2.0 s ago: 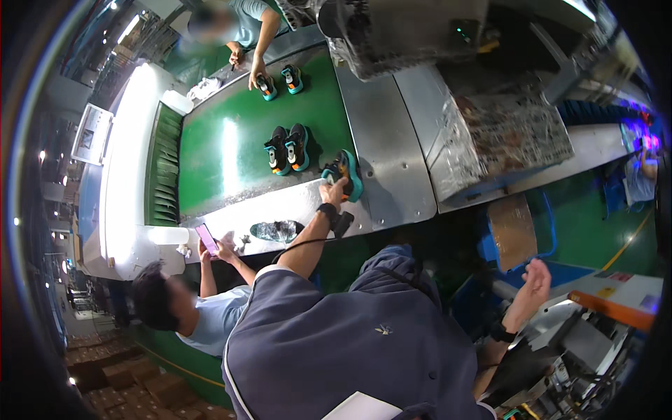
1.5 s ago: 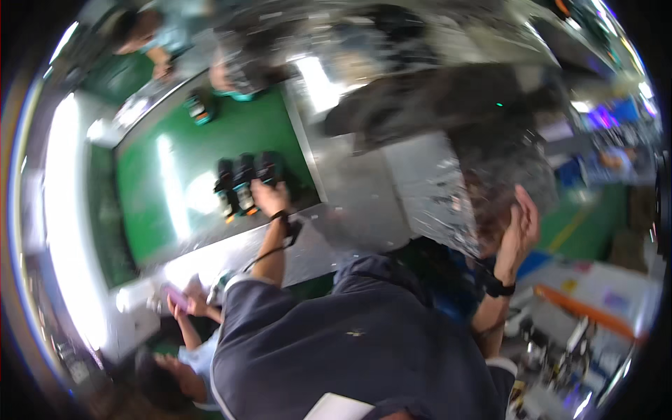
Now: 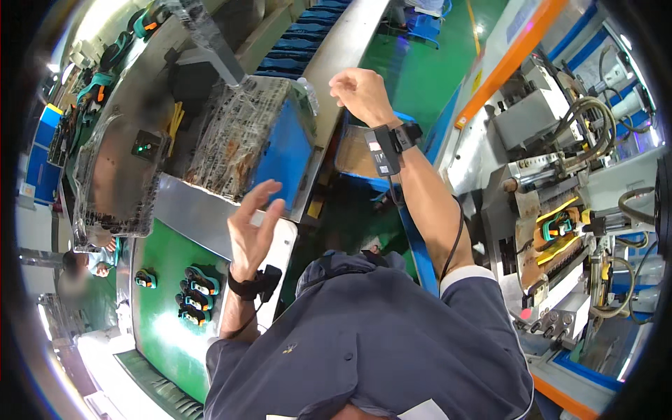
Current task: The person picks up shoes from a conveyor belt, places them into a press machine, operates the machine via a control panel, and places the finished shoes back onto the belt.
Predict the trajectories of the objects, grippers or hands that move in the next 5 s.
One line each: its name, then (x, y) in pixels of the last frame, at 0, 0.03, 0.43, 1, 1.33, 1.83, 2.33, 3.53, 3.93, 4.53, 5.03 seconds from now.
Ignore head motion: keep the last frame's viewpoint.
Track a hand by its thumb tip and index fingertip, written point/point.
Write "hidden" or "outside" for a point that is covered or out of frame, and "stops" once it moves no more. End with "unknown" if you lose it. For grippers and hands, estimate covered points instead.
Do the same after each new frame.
black sneaker with teal and yellow sole: hidden hidden (65, 121) (83, 105) (85, 94) (205, 56) (551, 260) (542, 284) (553, 300) (555, 279) (452, 200)
left hand: (285, 201)/(278, 183) (271, 199)/(262, 181) (235, 168)/(223, 156) (241, 162)/(230, 148) (240, 165)/(228, 149) (212, 126)/(253, 79) (543, 256)/(542, 241) (535, 260)/(532, 270) (551, 270)/(547, 283) (550, 283)/(552, 256) (451, 188)/(452, 172)
right hand: (340, 84)/(338, 84) (331, 84)/(330, 84) (153, 60)/(154, 59) (91, 107)/(93, 76) (91, 97)/(93, 66) (241, 43)/(264, 6) (541, 263)/(553, 261) unknown

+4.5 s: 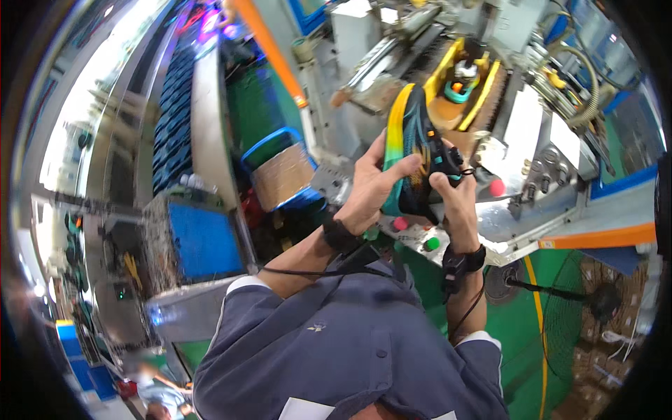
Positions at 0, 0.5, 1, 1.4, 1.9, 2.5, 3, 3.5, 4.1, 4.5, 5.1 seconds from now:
black sneaker with teal and yellow sole: (418, 152) (219, 206) (181, 211) (190, 206) (211, 191) (456, 164) (539, 132) (499, 83) (452, 84) (421, 88) hidden
black sneaker with teal and yellow sole: hidden hidden hidden hidden hidden (478, 100) (467, 85) (456, 92) (290, 111) (258, 187) (229, 338)
left hand: (418, 160)/(409, 133) (261, 178)/(264, 163) (222, 188)/(213, 171) (250, 188)/(226, 168) (273, 176)/(253, 149) (440, 167)/(430, 135) (476, 106)/(457, 87) (452, 113)/(449, 107) (282, 168)/(276, 155) (291, 223)/(280, 215) (254, 325)/(256, 324)
right hand: (430, 172)/(442, 142) (321, 198)/(336, 173) (243, 275)/(246, 255) (248, 280)/(255, 260) (274, 267)/(280, 241) (448, 187)/(465, 161) (543, 162)/(557, 155) (508, 87)/(519, 93) (454, 88)/(474, 81) (361, 189)/(359, 185) (255, 131)/(251, 123)

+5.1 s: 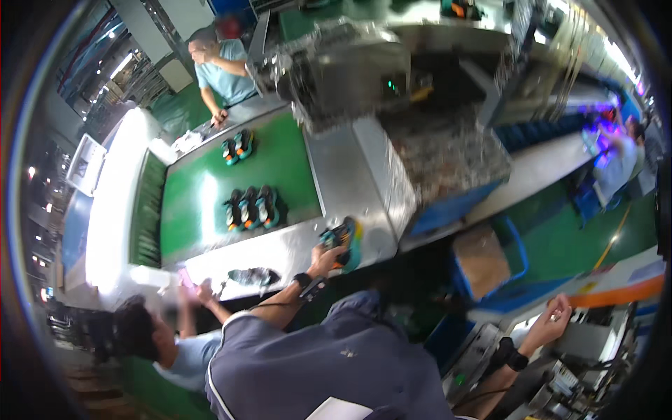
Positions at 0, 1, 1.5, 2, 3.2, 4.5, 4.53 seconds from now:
black sneaker with teal and yellow sole: (342, 244) (256, 136) (247, 112) stops
black sneaker with teal sole: hidden outside outside (568, 248) outside outside outside
black sneaker with teal sole: hidden hidden hidden hidden hidden (439, 314) (425, 302)
left hand: (344, 248)/(342, 245) (264, 149)/(253, 142) (339, 175)/(344, 176) (527, 271)/(550, 236) outside (408, 297)/(406, 286) (399, 289)/(396, 280)
right hand: (557, 300)/(564, 295) outside outside (545, 275)/(591, 266) unknown

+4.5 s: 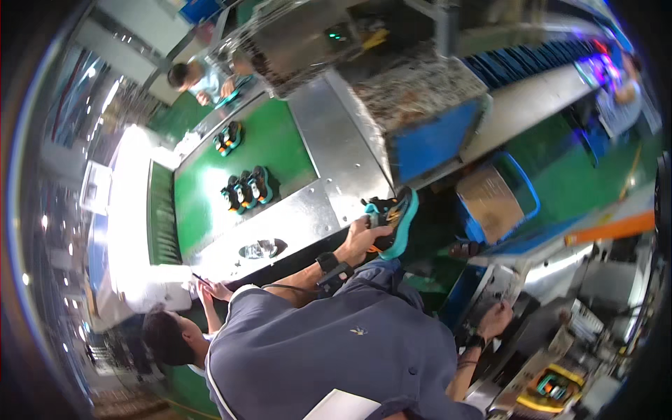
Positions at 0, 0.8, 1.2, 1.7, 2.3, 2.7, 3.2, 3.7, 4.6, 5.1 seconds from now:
black sneaker with teal sole: (392, 222) (279, 180) (275, 174) (272, 185) stops
black sneaker with teal and yellow sole: hidden outside outside outside (559, 328) outside outside (544, 396) (547, 393) hidden
black sneaker with teal sole: hidden hidden hidden hidden hidden outside (547, 402) (569, 359) (413, 252) (305, 184)
left hand: (390, 228)/(388, 221) (285, 185)/(270, 184) (281, 180)/(266, 177) (349, 136)/(366, 120) (548, 325)/(563, 317) outside/(529, 412) (534, 401)/(545, 391) (549, 339)/(558, 328) (405, 255)/(404, 248) (313, 189)/(310, 189)
right hand: (502, 303)/(506, 298) outside outside outside (544, 371)/(560, 369) outside outside (551, 397)/(547, 407) (495, 319)/(499, 313) (567, 249)/(573, 244)

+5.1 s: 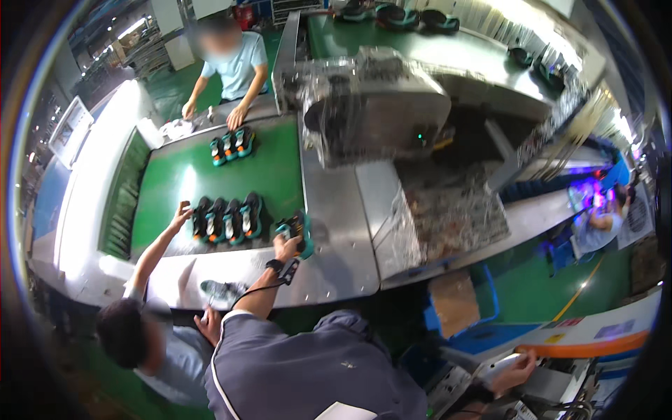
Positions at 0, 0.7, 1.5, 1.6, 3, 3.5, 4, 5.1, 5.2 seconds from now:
black sneaker with teal sole: (295, 233) (268, 205) (265, 199) stops
black sneaker with teal sole: hidden (383, 17) (547, 158) (554, 192) outside outside outside hidden hidden
black sneaker with teal and yellow sole: hidden hidden hidden hidden outside (506, 418) (479, 352) (283, 182) (275, 172)
left hand: (299, 239)/(294, 236) (278, 219)/(260, 212) (400, 226)/(419, 226) (425, 228)/(447, 229) outside (502, 408)/(506, 401) (464, 355)/(467, 345) (285, 185)/(282, 190) (277, 171)/(275, 176)
right hand: (524, 356)/(529, 353) (391, 21)/(385, 6) (601, 132)/(597, 116) (614, 171)/(611, 151) unknown

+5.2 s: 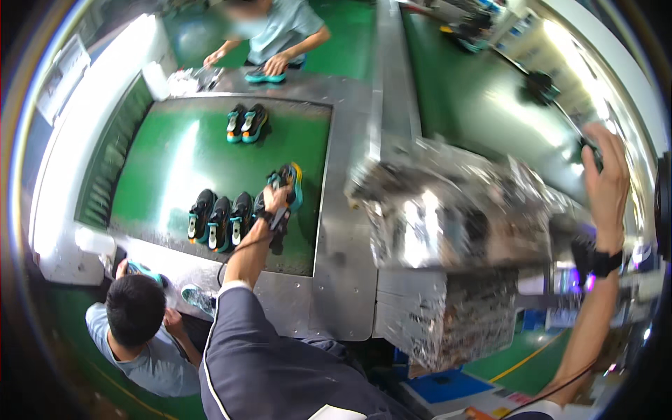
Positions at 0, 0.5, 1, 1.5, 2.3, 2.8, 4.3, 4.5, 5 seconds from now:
black sneaker with teal and yellow sole: hidden hidden hidden hidden outside outside (335, 325) (313, 285) (284, 211)
black sneaker with teal and yellow sole: (286, 188) (274, 130) (267, 129) stops
black sneaker with teal sole: hidden (480, 39) (594, 109) outside outside outside hidden hidden hidden
left hand: (288, 187)/(285, 190) (272, 150)/(266, 135) (386, 323)/(388, 326) outside/(518, 418) outside outside (334, 331)/(331, 324) (315, 288)/(312, 283) (290, 229)/(276, 216)
right hand: (594, 152)/(592, 130) (495, 27)/(474, 15) (601, 126)/(612, 107) outside outside outside outside outside (560, 71)/(553, 40)

